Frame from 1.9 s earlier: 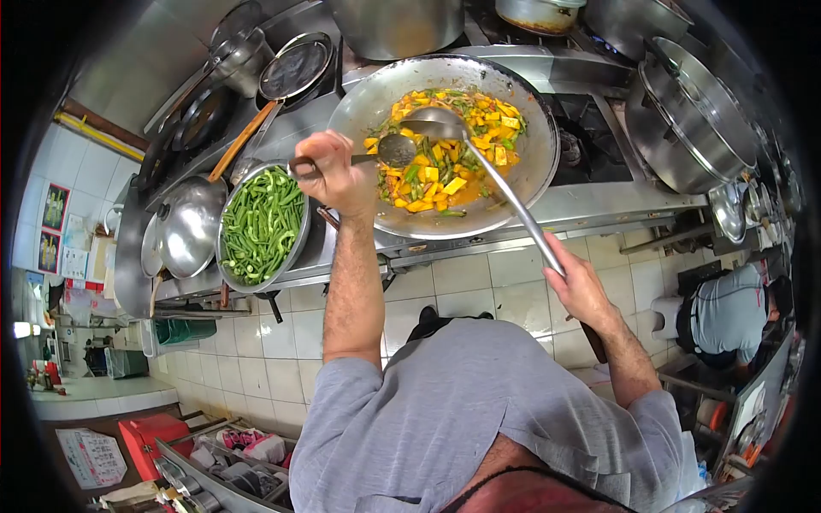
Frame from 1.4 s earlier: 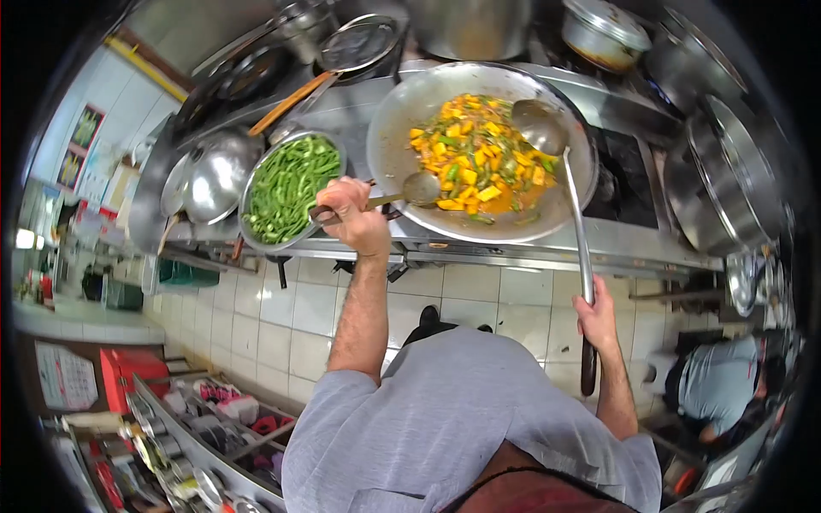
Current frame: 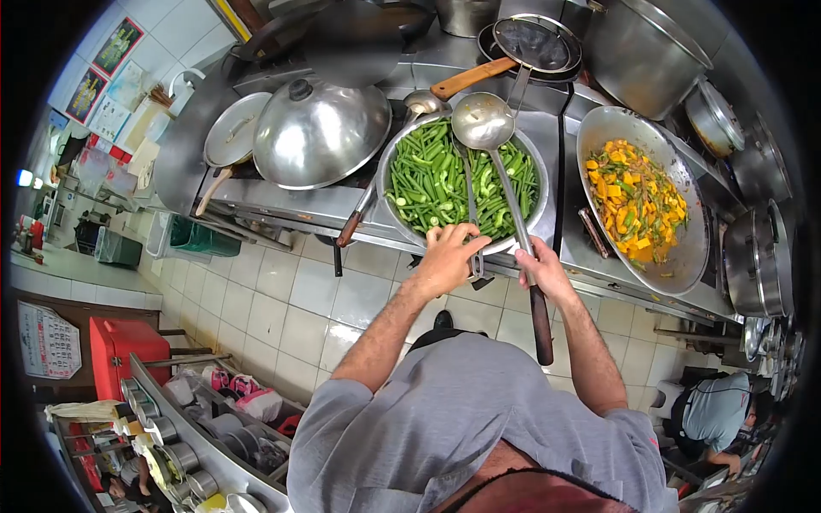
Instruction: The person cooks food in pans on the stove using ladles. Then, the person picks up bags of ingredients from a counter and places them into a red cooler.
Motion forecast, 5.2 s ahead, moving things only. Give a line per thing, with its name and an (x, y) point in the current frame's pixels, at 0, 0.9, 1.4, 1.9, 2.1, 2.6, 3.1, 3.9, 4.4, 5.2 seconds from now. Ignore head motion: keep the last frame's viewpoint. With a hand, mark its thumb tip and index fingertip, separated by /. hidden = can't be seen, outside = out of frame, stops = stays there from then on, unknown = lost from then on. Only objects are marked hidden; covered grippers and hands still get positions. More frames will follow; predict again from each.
domed steel wok lid: (321, 132) (328, 127) (273, 108) (507, 74) (632, 148) (668, 204) (652, 216) (650, 197) stops
left hand: (469, 260)/(483, 242) (315, 82)/(299, 77) (246, 55)/(225, 56) outside (683, 69)/(650, 36) (710, 171)/(703, 155) (693, 181)/(685, 165) (692, 240)/(699, 186) (339, 286)/(332, 266) (303, 388)/(301, 389)
right hand: (517, 251)/(518, 240) (582, 355)/(583, 351) (589, 365)/(587, 361) (603, 401)/(601, 398) (592, 419)/(590, 416) (557, 460)/(555, 457) (582, 446)/(579, 443) (585, 401)/(584, 399) (530, 369)/(529, 366) (240, 211)/(240, 201)

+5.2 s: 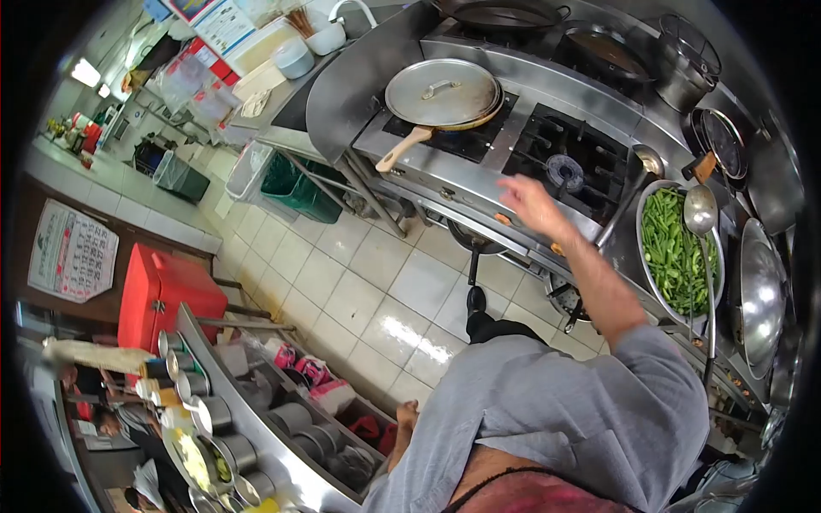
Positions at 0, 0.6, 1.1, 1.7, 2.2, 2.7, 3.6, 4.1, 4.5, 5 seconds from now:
flat aluminium pan lid: (441, 92) (439, 92) (464, 99) (554, 137) (565, 146) stops
frying pan with light wooden handle: (445, 110) (445, 110) (445, 110) (445, 110) (445, 110) (445, 110) (443, 94) (443, 86) stops
long steel ladle with short dark grip: (625, 205) (625, 205) (625, 205) (625, 205) (625, 205) (632, 202) (469, 114) (452, 130) (489, 111) (455, 133)
left hand: (422, 401)/(417, 402) (367, 294)/(368, 297) (333, 244)/(335, 248) (389, 193)/(391, 196) (475, 223)/(474, 223) (505, 222)/(505, 223) (402, 144)/(405, 151) (415, 149)/(410, 151) (394, 157)/(409, 170) (399, 173)/(398, 173)
right hand: (503, 199)/(500, 186) (439, 89)/(434, 86) (464, 94)/(461, 93) (558, 129)/(561, 128) (569, 133)/(577, 121) (585, 257)/(608, 247) (457, 167)/(469, 145) (437, 198)/(454, 170) (465, 167)/(480, 143) (439, 200)/(454, 170)

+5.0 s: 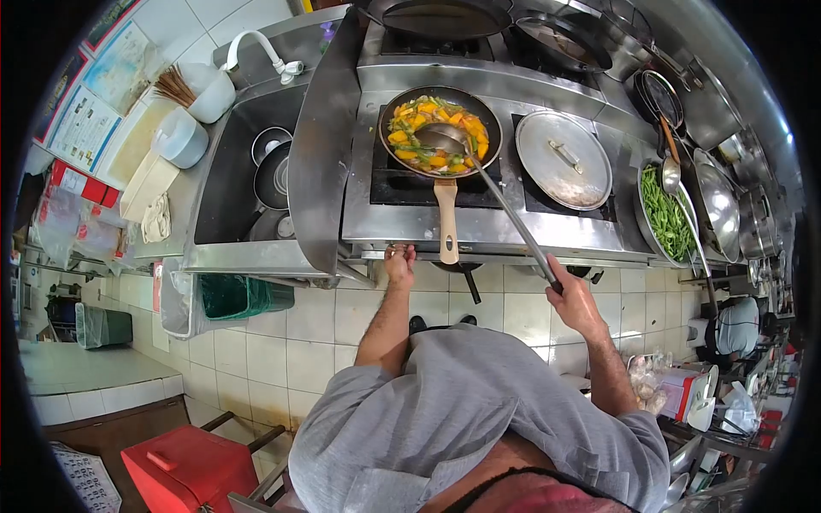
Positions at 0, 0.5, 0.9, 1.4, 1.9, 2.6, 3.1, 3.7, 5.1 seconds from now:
long steel ladle with short dark grip: (495, 192) (483, 147) (481, 167) (492, 194) (505, 164) (520, 186) (512, 184) (499, 184) (493, 164)
left hand: (399, 242)/(396, 243) (394, 243)/(397, 241) (392, 243)/(398, 241) (442, 215)/(459, 224) (462, 234)/(457, 240) (463, 228)/(455, 230) (469, 235)/(462, 240) stops
right hand: (552, 290)/(552, 253) (536, 218)/(532, 184) (553, 246)/(542, 211) (562, 288)/(557, 252) (534, 249)/(538, 216) (592, 275)/(578, 237) (565, 275)/(560, 238) (555, 274)/(549, 234) (564, 229)/(543, 196)

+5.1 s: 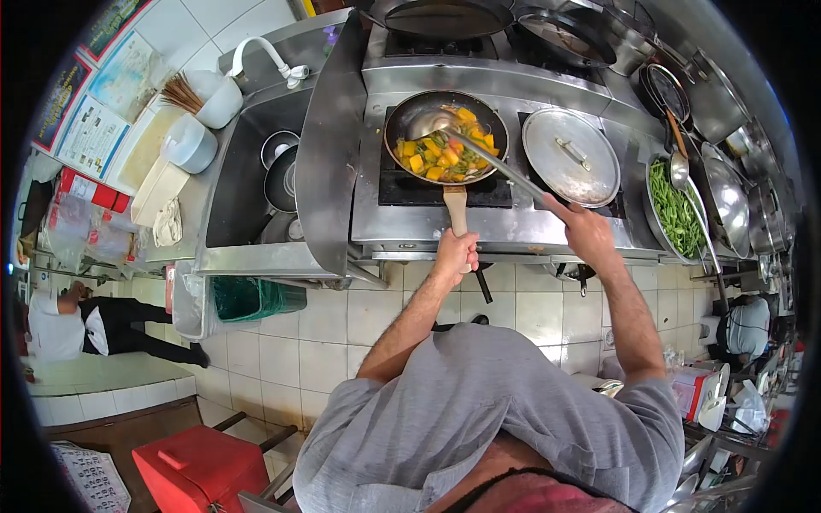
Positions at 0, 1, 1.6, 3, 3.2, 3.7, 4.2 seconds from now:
long steel ladle with short dark grip: (496, 163) (518, 183) (489, 163) (491, 177) (497, 194) (500, 205) (500, 179)
right hand: (571, 226)/(550, 194) (580, 272)/(573, 234) (555, 235)/(541, 199) (542, 271)/(540, 234) (569, 284)/(561, 245) (559, 297)/(557, 260) (524, 256)/(529, 224)

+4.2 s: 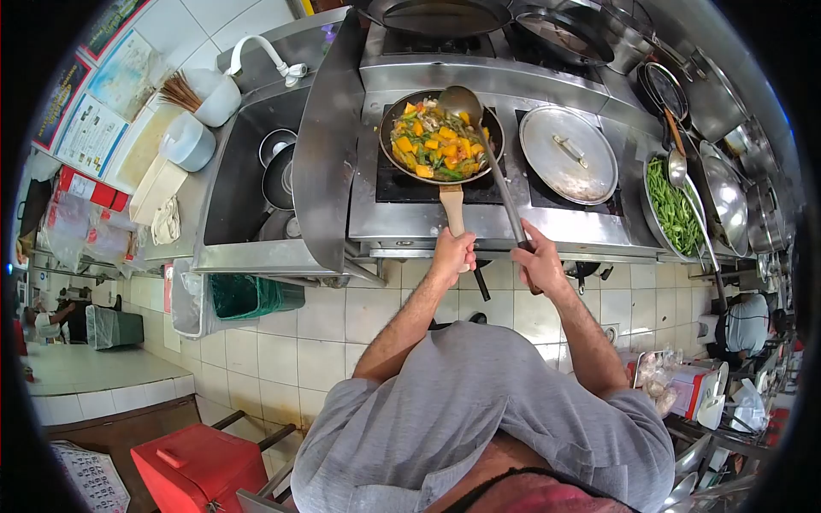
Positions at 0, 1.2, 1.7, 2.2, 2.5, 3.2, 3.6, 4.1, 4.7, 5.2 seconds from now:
long steel ladle with short dark grip: (496, 176) (471, 157) (533, 183) (515, 176) (524, 181) (534, 184) (526, 176) (501, 155) (528, 161) (498, 185)
cooked green bean piece: hidden hidden hidden hidden hidden hidden hidden (419, 142) (528, 346) (532, 393)
left hand: (474, 233)/(469, 240) (471, 242)/(464, 241) (473, 227)/(468, 236) (466, 227)/(459, 233) (426, 173)/(424, 171) (433, 157)/(421, 143) (432, 154)/(423, 147) (425, 149)/(420, 145) (493, 294)/(488, 285) (526, 325)/(517, 305)
right hand: (520, 253)/(526, 220) (554, 220)/(531, 192) (610, 274)/(595, 236) (563, 276)/(563, 241) (555, 284)/(558, 249) (560, 286)/(565, 251) (555, 275)/(560, 242) (533, 241)/(535, 210) (568, 264)/(570, 230) (563, 281)/(559, 245)

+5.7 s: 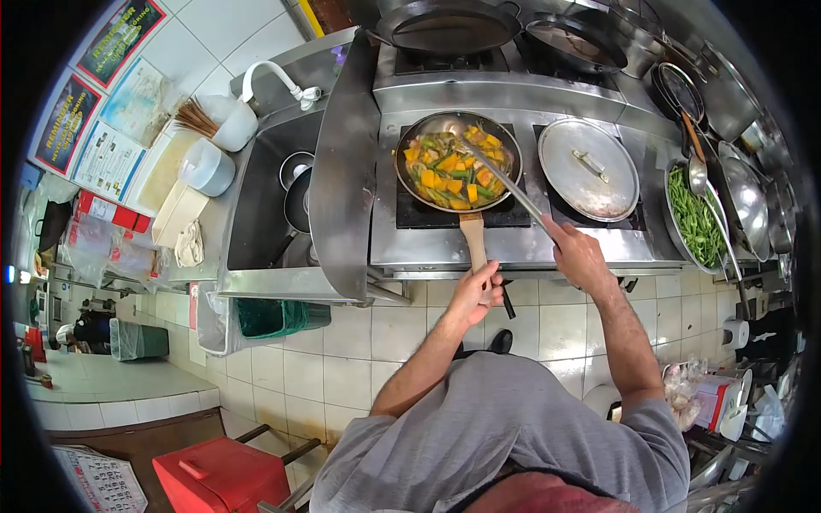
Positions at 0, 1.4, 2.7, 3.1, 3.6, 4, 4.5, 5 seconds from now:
long steel ladle with short dark grip: (500, 177) (522, 206) (531, 216) (521, 212) (527, 186) (522, 217) (533, 210) (518, 225)
left hand: (494, 262)/(492, 268) (508, 274)/(499, 280) (501, 262)/(494, 270) (508, 271)/(500, 275) (506, 266)/(499, 269) (504, 261)/(498, 264) (504, 258)/(497, 264) (507, 264)/(501, 267)
right hand: (564, 248)/(551, 218) (577, 302)/(574, 268) (591, 307)/(585, 270) (536, 288)/(542, 251) (555, 261)/(554, 224) (580, 296)/(568, 257) (579, 289)/(574, 253) (536, 306)/(541, 269)

